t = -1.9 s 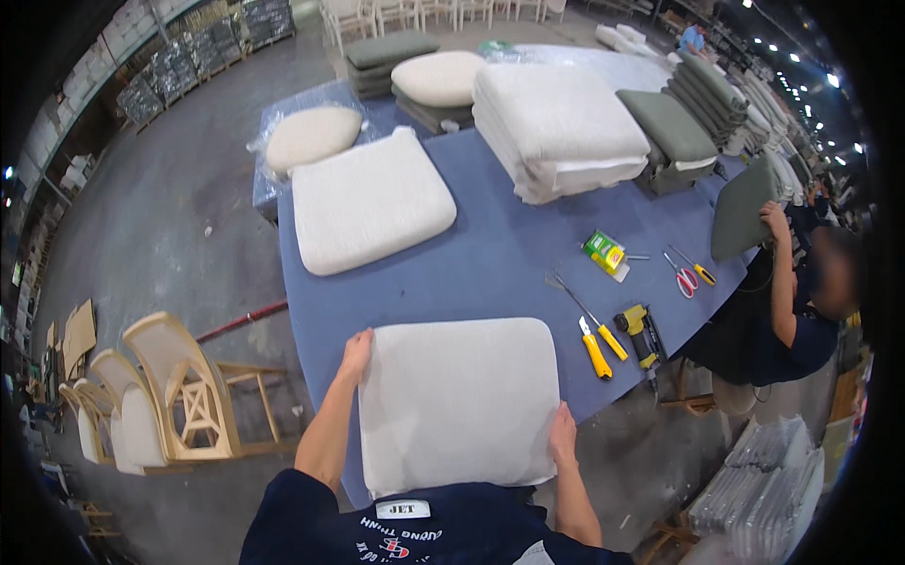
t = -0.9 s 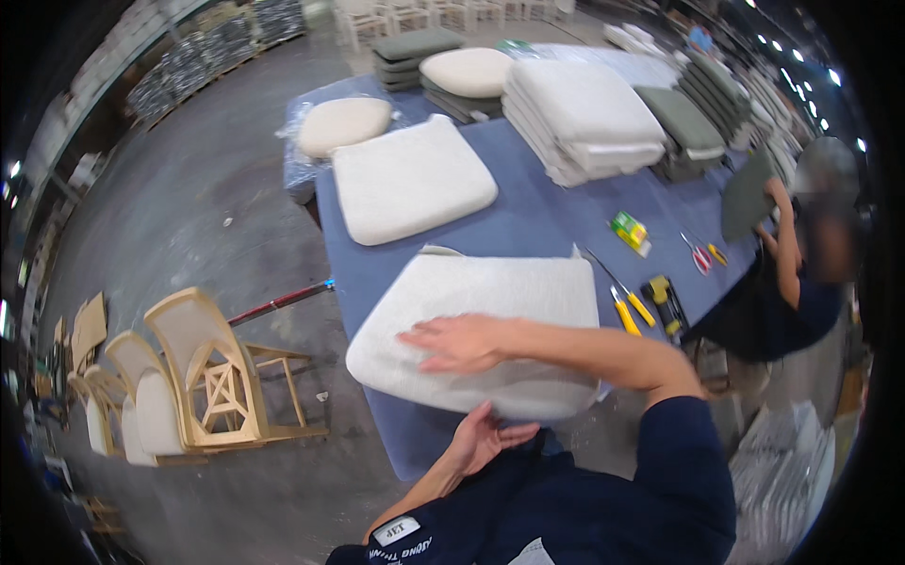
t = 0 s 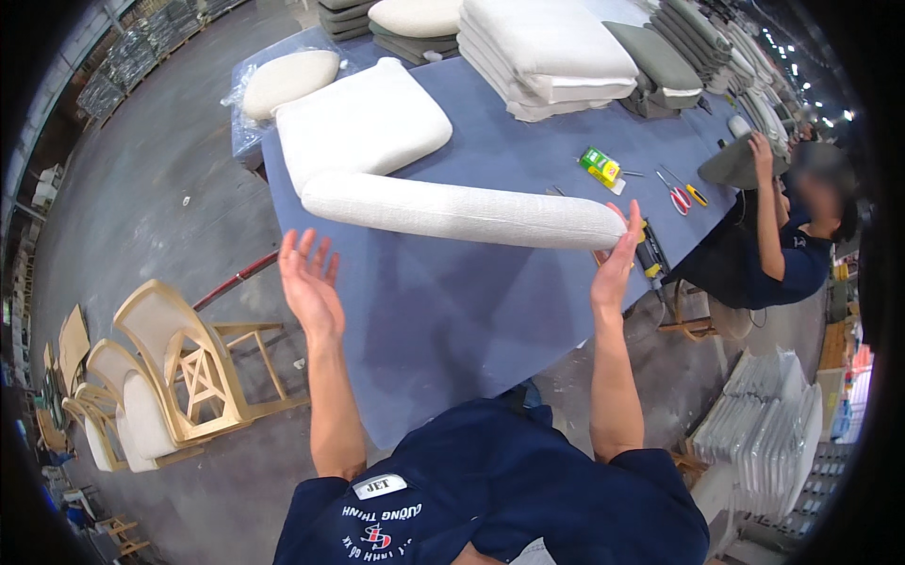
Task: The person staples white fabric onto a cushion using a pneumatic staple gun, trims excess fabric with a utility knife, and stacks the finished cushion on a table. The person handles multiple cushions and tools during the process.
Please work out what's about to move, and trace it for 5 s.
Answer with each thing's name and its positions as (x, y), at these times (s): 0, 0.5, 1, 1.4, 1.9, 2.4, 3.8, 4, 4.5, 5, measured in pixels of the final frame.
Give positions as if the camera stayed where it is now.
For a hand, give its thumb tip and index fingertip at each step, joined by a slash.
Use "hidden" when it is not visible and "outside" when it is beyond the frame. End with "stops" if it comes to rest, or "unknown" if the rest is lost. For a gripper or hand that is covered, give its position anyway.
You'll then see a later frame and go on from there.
white fabric-covered cushion: (464, 210) (465, 220) (460, 218) (449, 286) (443, 300) (443, 301) (451, 303) (452, 303) (452, 302) (447, 297)
left hand: (291, 250)/(295, 231) (290, 207)/(303, 182) (293, 205)/(319, 180) (311, 289)/(325, 269) (365, 345)/(339, 336) (328, 353)/(329, 345) (365, 323)/(339, 306) (364, 321)/(340, 306) (355, 320)/(336, 312) (356, 319)/(340, 314)
right hand: (635, 233)/(634, 203) (631, 246)/(632, 212) (637, 243)/(633, 210) (611, 308)/(591, 291) (535, 345)/(559, 327) (570, 337)/(573, 329) (491, 352)/(508, 321) (493, 354)/(510, 322) (520, 339)/(542, 314) (537, 319)/(554, 302)

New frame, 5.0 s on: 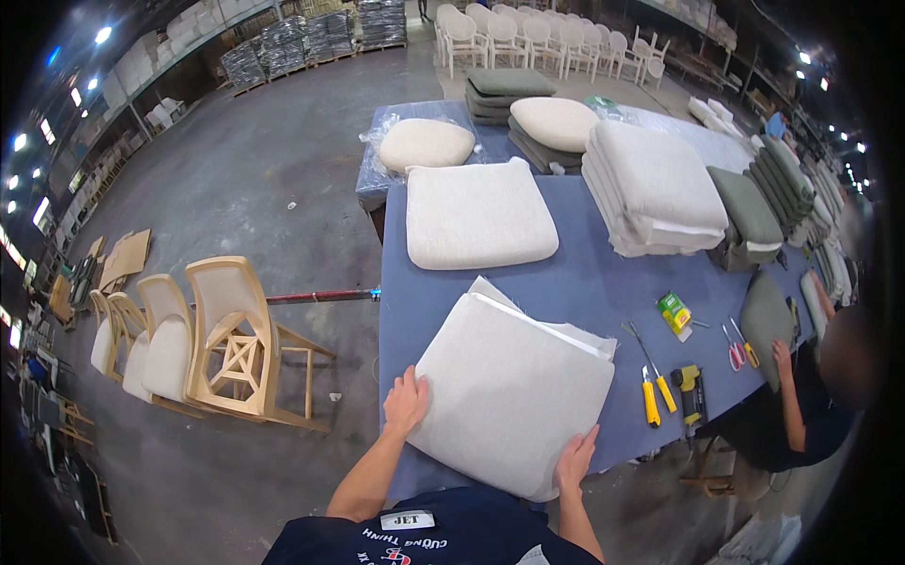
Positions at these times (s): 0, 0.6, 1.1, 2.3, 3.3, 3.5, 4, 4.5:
left hand: (423, 381)/(409, 370) (394, 399)/(391, 397) (405, 368)/(399, 366) (392, 371)/(391, 372) unknown
right hand: (578, 438)/(598, 428) (558, 453)/(586, 442) (541, 457)/(573, 447) (549, 457)/(575, 445) stops

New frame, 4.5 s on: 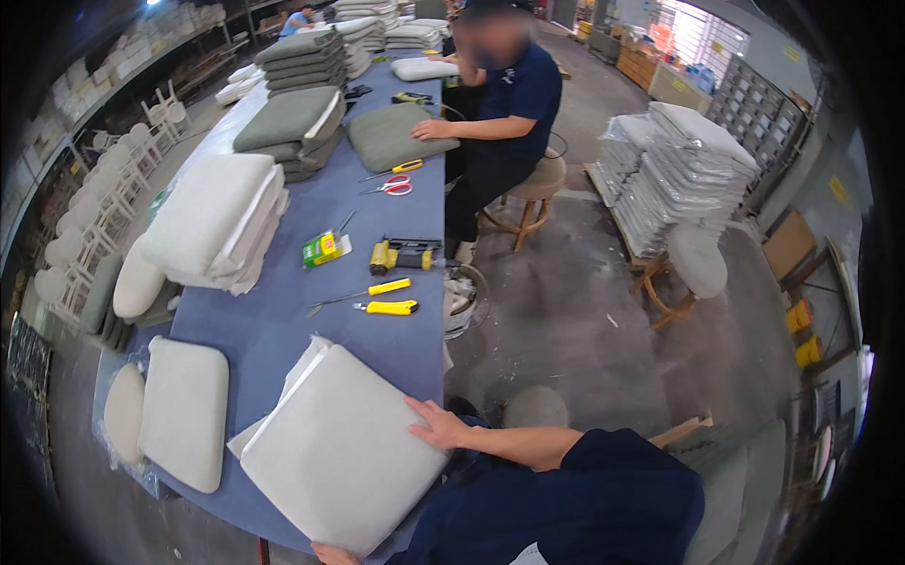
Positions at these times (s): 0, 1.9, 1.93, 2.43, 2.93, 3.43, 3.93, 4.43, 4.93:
white fabric-covered cushion: (342, 449) (344, 451) (344, 451) (345, 446) (343, 429) (355, 373) (349, 369) (340, 459) (342, 456)
left hand: (313, 530)/(317, 528) (318, 505)/(318, 503) (318, 507)/(318, 504) (339, 549)/(331, 548) (363, 457)/(335, 466) (404, 338)/(379, 337) (395, 335)/(373, 337) (379, 492)/(354, 503) (424, 516)/(424, 511)
right hand: (412, 430)/(409, 397) (411, 435)/(407, 402) (411, 436)/(407, 403) (417, 434)/(408, 398) (445, 413)/(424, 402) (482, 338)/(473, 333) (518, 344)/(517, 345) (480, 330)/(471, 331) (323, 364)/(314, 366)

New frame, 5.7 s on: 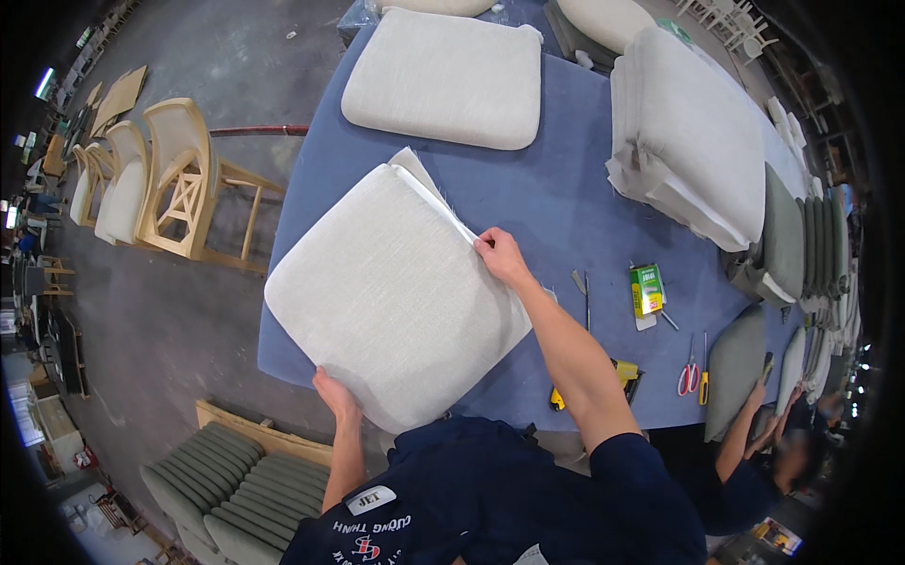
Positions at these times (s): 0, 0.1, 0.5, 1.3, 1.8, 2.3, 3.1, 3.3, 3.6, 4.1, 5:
white fabric-covered cushion: (393, 294) (398, 297) (401, 289) (410, 281) (410, 281) (397, 287) (435, 263) (560, 184) (728, 130) (718, 134) (717, 130)
left hand: (319, 367)/(328, 362) (312, 363)/(323, 355) (275, 294)/(283, 295) (311, 338)/(330, 328) (322, 313)/(335, 311) (286, 326)/(301, 321) (303, 316)/(319, 302) (363, 192)/(391, 181) (651, 23)/(611, 9) (663, 101)/(636, 75) (349, 361)/(354, 349)
right hand: (476, 242)/(481, 243) (481, 247)/(485, 248) (501, 331)/(504, 329) (506, 236)/(510, 239) (490, 321)/(479, 315) (523, 305)/(523, 296) (536, 259)/(536, 244) (649, 253)/(668, 226) (813, 188)/(814, 179) (763, 198)/(781, 198) (461, 347)/(456, 334)

